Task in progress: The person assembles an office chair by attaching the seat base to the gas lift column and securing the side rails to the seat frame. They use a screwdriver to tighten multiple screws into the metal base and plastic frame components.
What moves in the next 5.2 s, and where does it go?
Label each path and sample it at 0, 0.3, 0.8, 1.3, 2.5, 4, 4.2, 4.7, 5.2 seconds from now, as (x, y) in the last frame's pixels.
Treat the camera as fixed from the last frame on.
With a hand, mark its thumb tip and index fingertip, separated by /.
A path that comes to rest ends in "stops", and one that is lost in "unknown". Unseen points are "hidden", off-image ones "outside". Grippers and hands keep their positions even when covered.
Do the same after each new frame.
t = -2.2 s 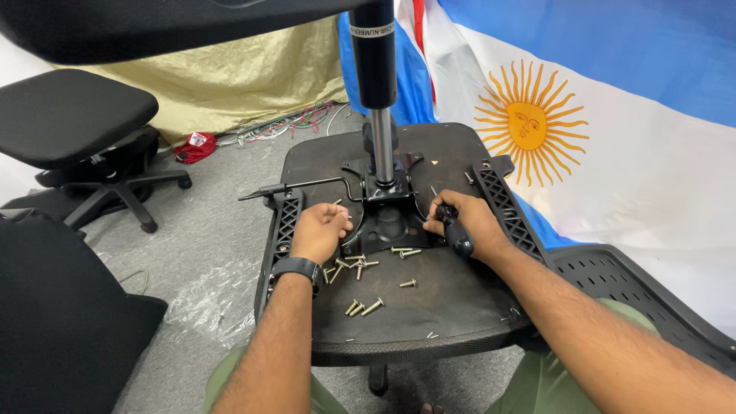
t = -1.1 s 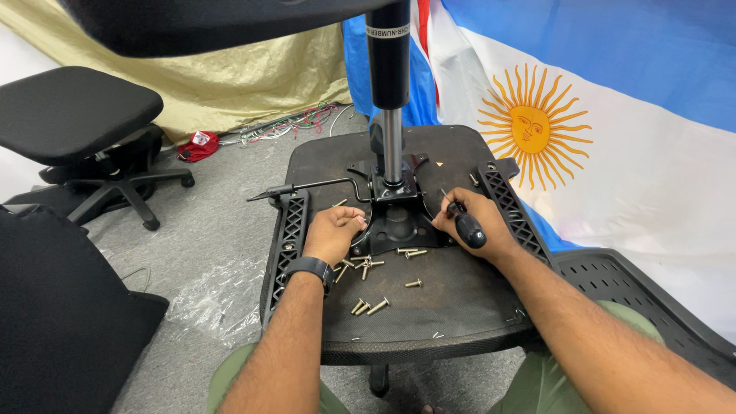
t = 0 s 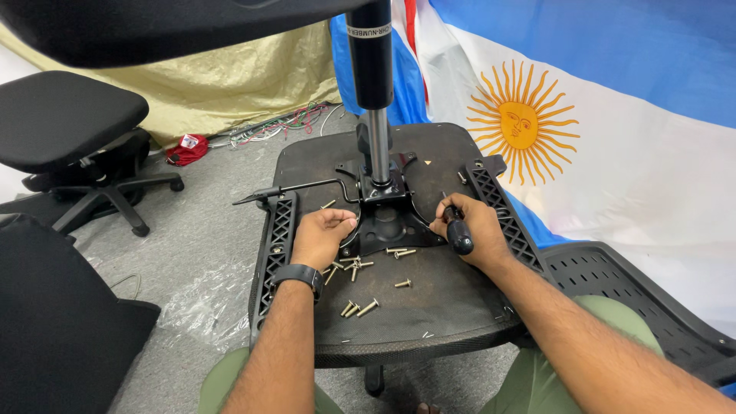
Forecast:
black-handled screwdriver: (455, 229) (456, 227) (457, 227) (482, 200) (465, 170) (442, 164) stops
short silver screw: (353, 221) (354, 221) (349, 216) hidden hidden (431, 234) stops
left hand: (353, 222)/(353, 217) (354, 223)/(352, 218) (348, 215)/(348, 213) (426, 232)/(421, 221) (432, 238)/(430, 230) (433, 242)/(429, 231) (432, 243)/(429, 230) (425, 239)/(424, 230) (429, 249)/(423, 236)
right hand: (431, 226)/(443, 220) (430, 227)/(442, 221) (429, 227)/(442, 220) (445, 193)/(447, 212) (457, 175)/(470, 129) (441, 151)/(445, 117) (434, 154)/(459, 131) (434, 158)/(454, 130) (442, 154)/(455, 128)

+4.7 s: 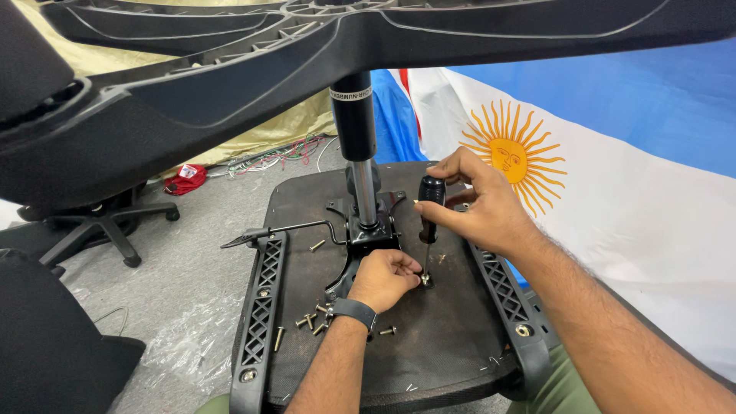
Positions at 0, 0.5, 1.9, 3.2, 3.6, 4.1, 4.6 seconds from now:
right hand: (422, 208)/(441, 181) (430, 205)/(442, 179) (429, 216)/(432, 194) (419, 210)/(439, 189) (422, 209)/(430, 191) (421, 208)/(446, 189) (422, 210)/(433, 185)

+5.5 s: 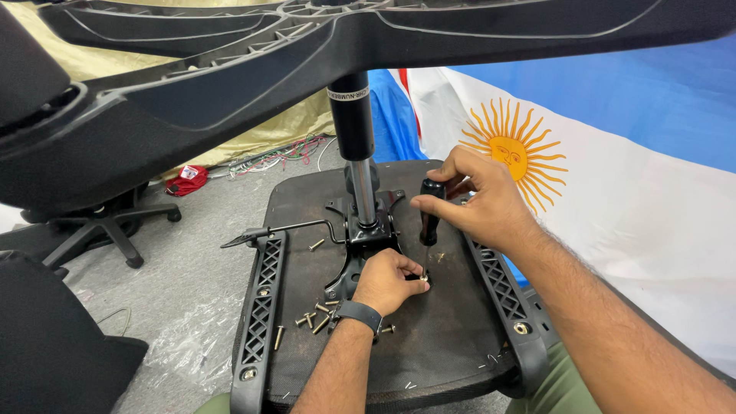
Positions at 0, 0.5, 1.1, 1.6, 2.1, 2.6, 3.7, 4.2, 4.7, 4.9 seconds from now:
right hand: (421, 205)/(441, 186) (423, 208)/(427, 187) (424, 202)/(429, 185) (417, 205)/(443, 192) (419, 207)/(424, 188) (421, 206)/(451, 192) (422, 213)/(433, 192) (419, 210)/(439, 192) (429, 209)/(451, 201) (422, 206)/(448, 195)

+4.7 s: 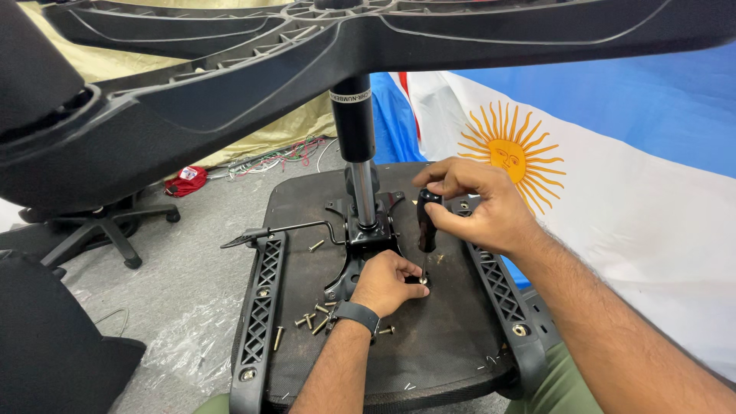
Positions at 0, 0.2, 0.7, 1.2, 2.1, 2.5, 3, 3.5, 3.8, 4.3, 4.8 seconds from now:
right hand: (429, 209)/(451, 203) (423, 207)/(449, 196) (426, 205)/(438, 191) (423, 210)/(437, 195) (430, 211)/(454, 198) (419, 210)/(455, 197) (419, 207)/(445, 198) (420, 208)/(454, 199) (414, 212)/(446, 200) (425, 210)/(436, 201) (417, 211)/(450, 198)

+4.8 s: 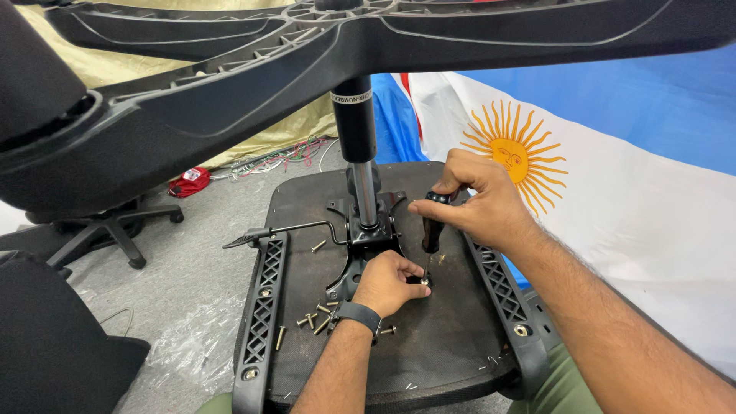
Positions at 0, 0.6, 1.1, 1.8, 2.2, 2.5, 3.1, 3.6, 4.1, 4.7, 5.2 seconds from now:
left hand: (429, 294)/(419, 276) (427, 295)/(417, 276) (428, 294)/(417, 275) (428, 294)/(418, 274) (428, 295)/(418, 276) (428, 295)/(418, 275) (428, 295)/(418, 277) (428, 293)/(418, 275) (422, 287)/(413, 278) (417, 279)/(405, 282) (413, 283)/(413, 273)
right hand: (417, 211)/(450, 198) (421, 212)/(432, 201) (417, 212)/(438, 200) (417, 209)/(433, 193) (416, 210)/(425, 192) (416, 206)/(446, 192) (405, 210)/(422, 194) (415, 194)/(450, 196) (421, 171)/(418, 180) (446, 154)/(436, 187) (423, 161)/(436, 196)

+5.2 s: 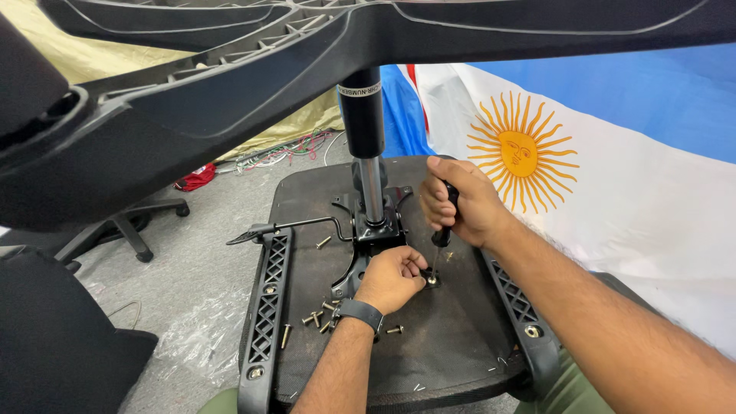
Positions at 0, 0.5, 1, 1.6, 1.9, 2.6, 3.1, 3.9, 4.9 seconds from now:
black-handled screwdriver: (444, 222) (440, 227) (442, 221) (471, 226) (455, 235) (411, 235) (398, 225) (350, 218) (351, 216)
short silver screw: (394, 330) (394, 330) (394, 330) (394, 330) (404, 328) (343, 288) (348, 282) (349, 290) (349, 290)
left hand: (422, 282)/(422, 272) (423, 283)/(425, 270) (422, 285)/(425, 275) (413, 320)/(410, 299) (410, 338)/(408, 325) (338, 291)/(337, 281) (343, 289)/(343, 281) (348, 292)/(342, 277) (353, 296)/(343, 284)
right hand: (435, 158)/(448, 194) (442, 164)/(439, 203) (421, 189)/(430, 209) (444, 210)/(461, 229) (431, 215)/(447, 235) (389, 217)/(400, 236) (374, 214)/(385, 232) (342, 215)/(349, 173) (338, 217)/(352, 172)

